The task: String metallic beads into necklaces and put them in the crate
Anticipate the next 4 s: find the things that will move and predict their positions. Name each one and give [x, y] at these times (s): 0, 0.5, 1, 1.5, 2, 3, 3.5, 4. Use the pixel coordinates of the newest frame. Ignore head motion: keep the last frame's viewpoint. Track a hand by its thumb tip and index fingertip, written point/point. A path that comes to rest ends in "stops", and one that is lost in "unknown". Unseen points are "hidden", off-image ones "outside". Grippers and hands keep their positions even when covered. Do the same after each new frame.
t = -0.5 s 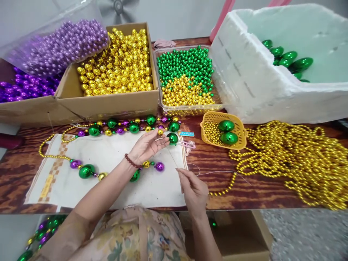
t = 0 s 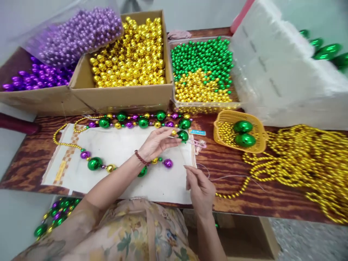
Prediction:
long beading needle with thread: [182, 154] [191, 155] [198, 158] [196, 154] [184, 154] [184, 156] [182, 153] [183, 153]
small gold bead: [174, 133] [188, 152] [200, 169] [197, 167] [190, 170] [189, 169] [187, 167] [186, 164]
large green bead: [183, 136] [183, 136] [186, 138] [183, 135] [175, 126] [176, 127] [178, 125] [181, 132]
left hand: [176, 131]/[179, 131] [189, 164]/[191, 162] [180, 141]/[188, 136] [188, 137]/[189, 128] [173, 117]/[178, 121] [173, 117]/[179, 122] [176, 118]/[178, 115] [180, 126]/[183, 122]
right hand: [189, 172]/[185, 168] [187, 171]/[187, 169] [196, 173]/[193, 171] [197, 173]/[194, 171] [192, 178]/[188, 177] [191, 177]/[187, 176] [189, 174]/[186, 174] [189, 170]/[183, 170]

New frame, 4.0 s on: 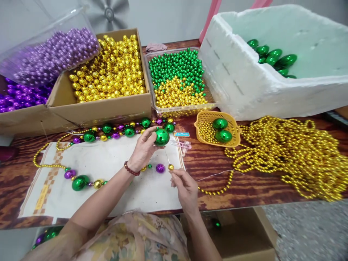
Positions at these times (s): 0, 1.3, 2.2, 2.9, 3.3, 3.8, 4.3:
long beading needle with thread: [167, 157] [181, 143] [182, 143] [175, 145] [166, 148] [162, 148] [162, 147]
small gold bead: [171, 167] [184, 163] [188, 165] [180, 165] [177, 167] [174, 167] [173, 165]
large green bead: [162, 137] [184, 153] [188, 155] [177, 155] [171, 157] [168, 157] [167, 155]
small lavender bead: [151, 138] [151, 138] [151, 138] [154, 134] [153, 131] [152, 131] [158, 138]
left hand: [158, 133]/[160, 128] [174, 97]/[178, 98] [176, 103]/[177, 104] [156, 136]/[157, 135] [153, 129]/[156, 128] [150, 127]/[155, 131] [157, 133]/[159, 134]
right hand: [174, 173]/[169, 174] [184, 165]/[183, 169] [186, 167]/[186, 170] [180, 169]/[179, 171] [179, 171]/[178, 173] [177, 171]/[175, 175] [175, 169]/[174, 172]

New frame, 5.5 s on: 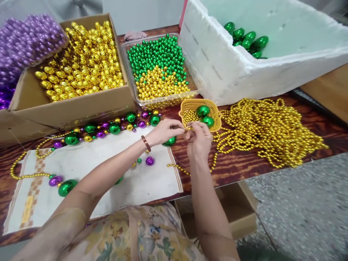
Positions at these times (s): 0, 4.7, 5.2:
long beading needle with thread: [188, 128] outside [165, 111]
large green bead: [170, 140] [159, 156] [159, 156]
left hand: [184, 131]/[184, 136] [148, 141]/[149, 137] [105, 78]/[110, 79]
right hand: [195, 122]/[195, 125] [294, 33]/[288, 42] [162, 128]/[160, 128]

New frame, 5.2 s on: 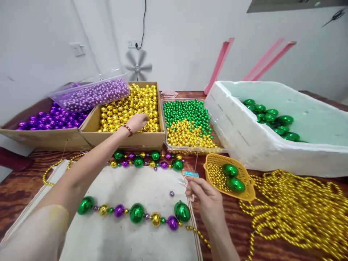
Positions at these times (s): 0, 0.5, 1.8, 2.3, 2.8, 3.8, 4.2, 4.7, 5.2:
long beading needle with thread: [196, 165] [190, 167] [163, 182] [162, 182] [163, 178] [162, 177] [161, 180] [158, 180] [159, 183]
left hand: [147, 122]/[149, 122] [151, 126]/[153, 121] [151, 153]/[152, 152] [153, 153]/[153, 151] [158, 160]/[159, 152] [154, 157]/[157, 152] [153, 157]/[156, 153] [152, 157]/[153, 154] [150, 155]/[151, 154]
right hand: [191, 182]/[188, 179] [186, 195]/[182, 192] [168, 200]/[163, 195] [168, 199]/[162, 195] [169, 192]/[164, 190] [169, 192]/[164, 190] [168, 194]/[162, 192] [165, 192]/[160, 192] [165, 197]/[160, 197]

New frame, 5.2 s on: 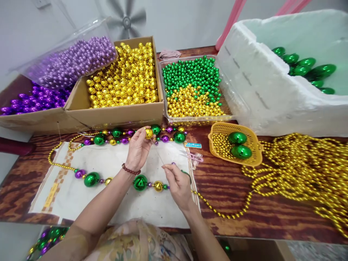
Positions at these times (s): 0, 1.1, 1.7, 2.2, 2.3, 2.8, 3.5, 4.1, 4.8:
long beading needle with thread: [160, 157] [155, 135] [191, 136] [193, 142] [193, 142] [196, 134] [172, 139] [171, 141] [166, 136]
medium faceted gold bead: [148, 134] [162, 146] [190, 153] [193, 157] [193, 158] [196, 154] [178, 155] [176, 154] [173, 152]
small green bead: hidden hidden hidden hidden hidden [196, 104] [167, 120] [166, 125] [170, 144]
left hand: [147, 129]/[149, 128] [162, 142]/[162, 138] [177, 132]/[181, 127] [198, 95]/[200, 97] [197, 96]/[200, 97] [197, 101]/[201, 100] [165, 117]/[170, 118] [168, 122]/[169, 122] [172, 144]/[174, 141]
right hand: [167, 169]/[162, 169] [166, 158]/[159, 154] [189, 158]/[186, 160] [194, 163]/[189, 166] [195, 164]/[189, 167] [196, 164]/[192, 164] [183, 166]/[179, 166] [180, 163]/[176, 164] [176, 159]/[173, 160]

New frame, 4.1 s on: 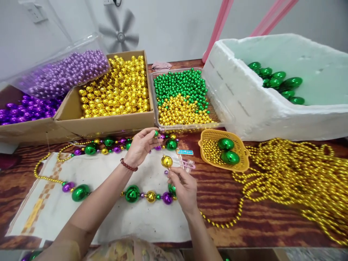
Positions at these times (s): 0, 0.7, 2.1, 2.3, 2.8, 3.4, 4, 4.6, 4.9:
long beading needle with thread: [162, 149] [157, 144] [165, 139] [164, 139] [151, 144] [149, 146] [144, 151] stops
medium faceted gold bead: [167, 162] [164, 160] [169, 152] [168, 152] [160, 161] [158, 162] [154, 167] [154, 167] [151, 164]
small green bead: [156, 133] [161, 152] [168, 146] [166, 146] [156, 153] [153, 155] [148, 159] [148, 159] [147, 156]
medium purple bead: hidden hidden hidden [40, 93] [127, 139] [133, 140] [131, 138] [131, 138] [135, 142]
left hand: [157, 131]/[158, 130] [162, 152]/[164, 149] [67, 100]/[66, 103] [52, 94]/[48, 93] [123, 137]/[127, 133] [131, 137]/[136, 134] [128, 133]/[133, 134] [128, 133]/[133, 133] [133, 140]/[138, 135]
right hand: [171, 171]/[167, 172] [167, 167]/[165, 168] [169, 158]/[169, 159] [170, 160]/[169, 161] [163, 168]/[162, 168] [162, 170]/[161, 171] [159, 173]/[158, 176] [158, 173]/[157, 176] [155, 170]/[153, 172]

